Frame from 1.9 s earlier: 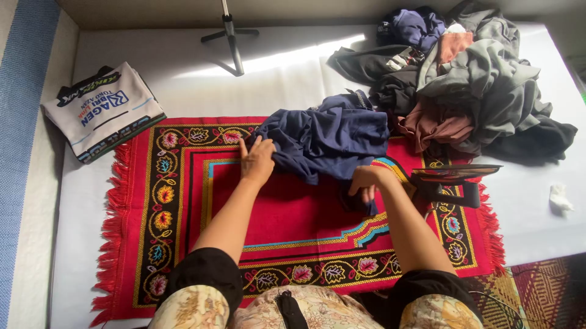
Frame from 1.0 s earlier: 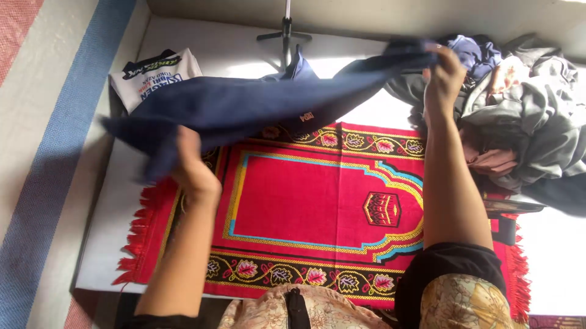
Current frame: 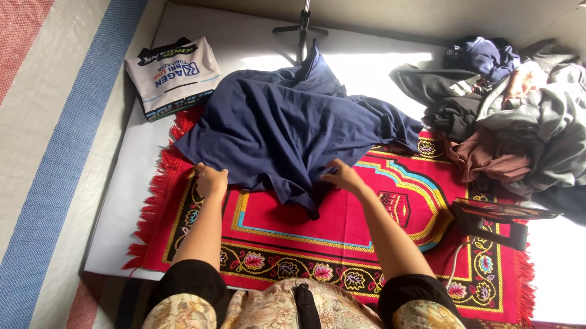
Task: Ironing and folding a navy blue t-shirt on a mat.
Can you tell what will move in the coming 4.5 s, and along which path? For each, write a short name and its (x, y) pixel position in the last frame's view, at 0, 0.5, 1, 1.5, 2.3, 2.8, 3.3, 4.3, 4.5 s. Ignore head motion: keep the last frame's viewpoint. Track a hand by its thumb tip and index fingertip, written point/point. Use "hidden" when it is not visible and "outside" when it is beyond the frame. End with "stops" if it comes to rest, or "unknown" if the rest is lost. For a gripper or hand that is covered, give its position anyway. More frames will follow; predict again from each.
navy blue t-shirt: (293, 133) (309, 133) (319, 136) (321, 138) (339, 156) (338, 163) (329, 174) (328, 153) (353, 117)
left hand: (225, 171)/(200, 166) (264, 194)/(276, 184) (273, 181)/(266, 169) (272, 180)/(271, 176) (256, 181)/(260, 192) (288, 170)/(275, 162) (244, 210)/(247, 211) (239, 96)/(242, 95) (199, 76)/(200, 55)
right hand: (322, 175)/(327, 168) (341, 170)/(339, 167) (351, 161)/(354, 165) (367, 148)/(361, 150) (452, 120)/(446, 119) (399, 175)/(399, 173) (400, 195)/(408, 200) (471, 129)/(468, 135) (578, 95)/(572, 94)

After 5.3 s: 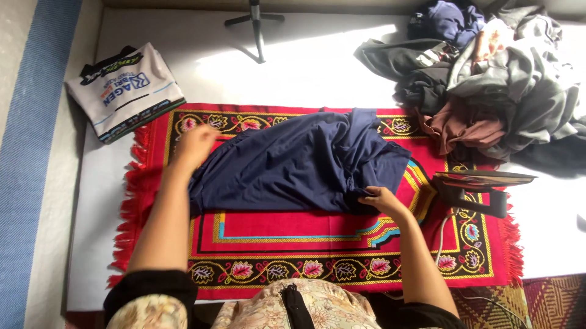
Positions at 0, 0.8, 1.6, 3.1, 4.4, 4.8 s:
navy blue t-shirt: (298, 166) (295, 164) (290, 146) (295, 97) (285, 141) (282, 141)
left hand: (214, 133)/(217, 133) (324, 167)/(332, 164) (219, 140)/(213, 112) (99, 72)/(123, 65) (201, 224)/(204, 203) (179, 224)/(192, 207)
right hand: (361, 199)/(360, 198) (355, 212)/(359, 195) (395, 103)/(399, 100) (494, 71)/(493, 63) (398, 191)/(398, 178) (421, 187)/(419, 187)

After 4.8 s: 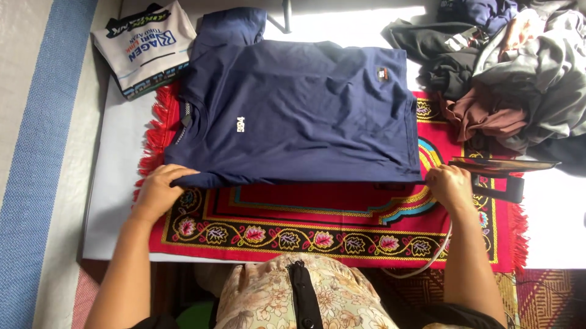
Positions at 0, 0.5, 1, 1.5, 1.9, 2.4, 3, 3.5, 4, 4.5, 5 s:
navy blue t-shirt: (293, 116) (292, 142) (295, 139) (293, 137) (289, 145) (286, 155) (291, 151) (294, 147) (305, 127) stops
left hand: (180, 188)/(194, 172) (189, 243)/(195, 233) (178, 163)/(160, 162) (175, 160)/(166, 150) (176, 112)/(168, 108) (174, 74)/(169, 78) (162, 45)/(157, 31) (295, 145)/(294, 119) (251, 127)/(241, 105) (283, 162)/(282, 140) (275, 162)/(274, 142)
right hand: (429, 181)/(428, 180) (417, 213)/(419, 216) (409, 169)/(425, 170) (413, 155)/(421, 153) (410, 109)/(413, 110) (420, 69)/(421, 77) (437, 65)/(443, 55) (329, 130)/(339, 102) (377, 129)/(389, 109) (362, 155)/(372, 136) (380, 177)/(397, 159)

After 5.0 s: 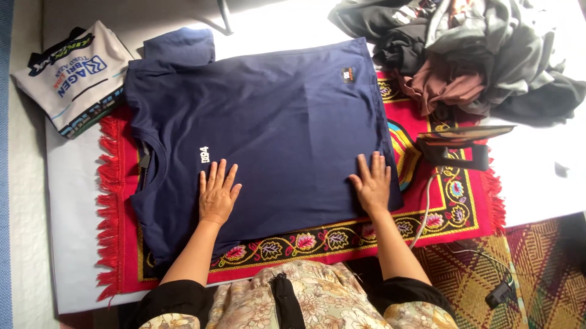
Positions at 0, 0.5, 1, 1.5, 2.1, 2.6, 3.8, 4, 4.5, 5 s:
navy blue t-shirt: (258, 146) (258, 146) (258, 146) (258, 146) (258, 146) (258, 146) (267, 152) (268, 152) (272, 151) (267, 146)
corded clothes iron: (460, 144) (460, 144) (454, 143) (430, 116) (279, 175) (290, 160) (214, 189) (213, 185) (217, 209) (294, 178)
left hand: (240, 185)/(235, 164) (238, 183)/(233, 163) (231, 183)/(225, 164) (228, 192)/(220, 173) (224, 205)/(201, 187) (224, 206)/(200, 189) (162, 194)/(153, 201) (152, 195)/(155, 201) (163, 201)/(155, 208) (152, 202)/(144, 209)
right hand: (350, 176)/(362, 155) (394, 170)/(402, 166) (448, 149)/(467, 151) (436, 115)/(445, 112) (273, 169)/(286, 154) (287, 146)/(299, 138) (206, 188)/(213, 174) (205, 180)/(212, 164) (210, 219)/(214, 202) (290, 171)/(303, 161)

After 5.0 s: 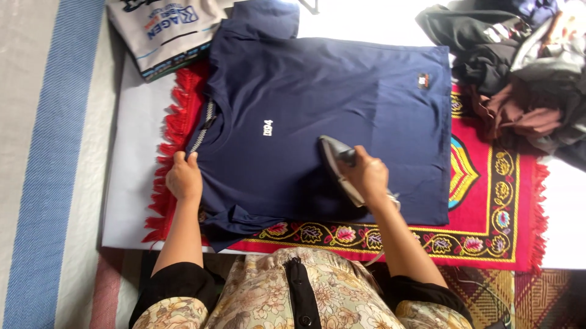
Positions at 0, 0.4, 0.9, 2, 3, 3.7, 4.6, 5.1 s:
corded clothes iron: (348, 171) (375, 165) (305, 145) (395, 164) (432, 183) (425, 200) (324, 194) (440, 172)
left hand: (194, 153)/(184, 159) (213, 145)/(200, 133) (267, 163)/(253, 137) (266, 159)/(252, 134) (266, 156)/(251, 131) (264, 156)/(249, 130) (255, 162)/(247, 140) (251, 162)/(245, 140)
right hand: (338, 162)/(354, 157) (371, 152)/(390, 149) (289, 132)/(300, 124) (396, 150)/(410, 146) (438, 175)/(448, 169) (419, 205)/(427, 191) (310, 199)/(311, 194) (444, 163)/(455, 155)

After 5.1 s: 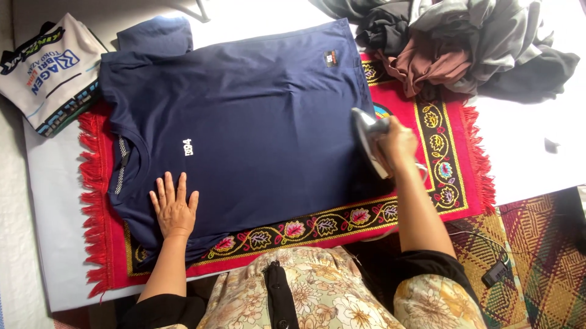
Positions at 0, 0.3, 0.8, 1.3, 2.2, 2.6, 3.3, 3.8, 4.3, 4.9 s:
corded clothes iron: (375, 143) (371, 149) (366, 133) (336, 146) (343, 117) (361, 122) (359, 123) (349, 165) (342, 180) (362, 172)
left hand: (196, 192)/(183, 173) (201, 186)/(185, 169) (260, 174)/(243, 147) (264, 180)/(241, 146) (262, 183)/(240, 148) stops
right hand: (376, 134)/(384, 124) (367, 145)/(377, 126) (361, 124)/(374, 114) (330, 142)/(338, 130) (340, 107)/(356, 97) (358, 112)/(371, 105) (354, 112)/(369, 103) (341, 158)/(356, 151) (335, 173)/(348, 169) (361, 165)/(372, 158)

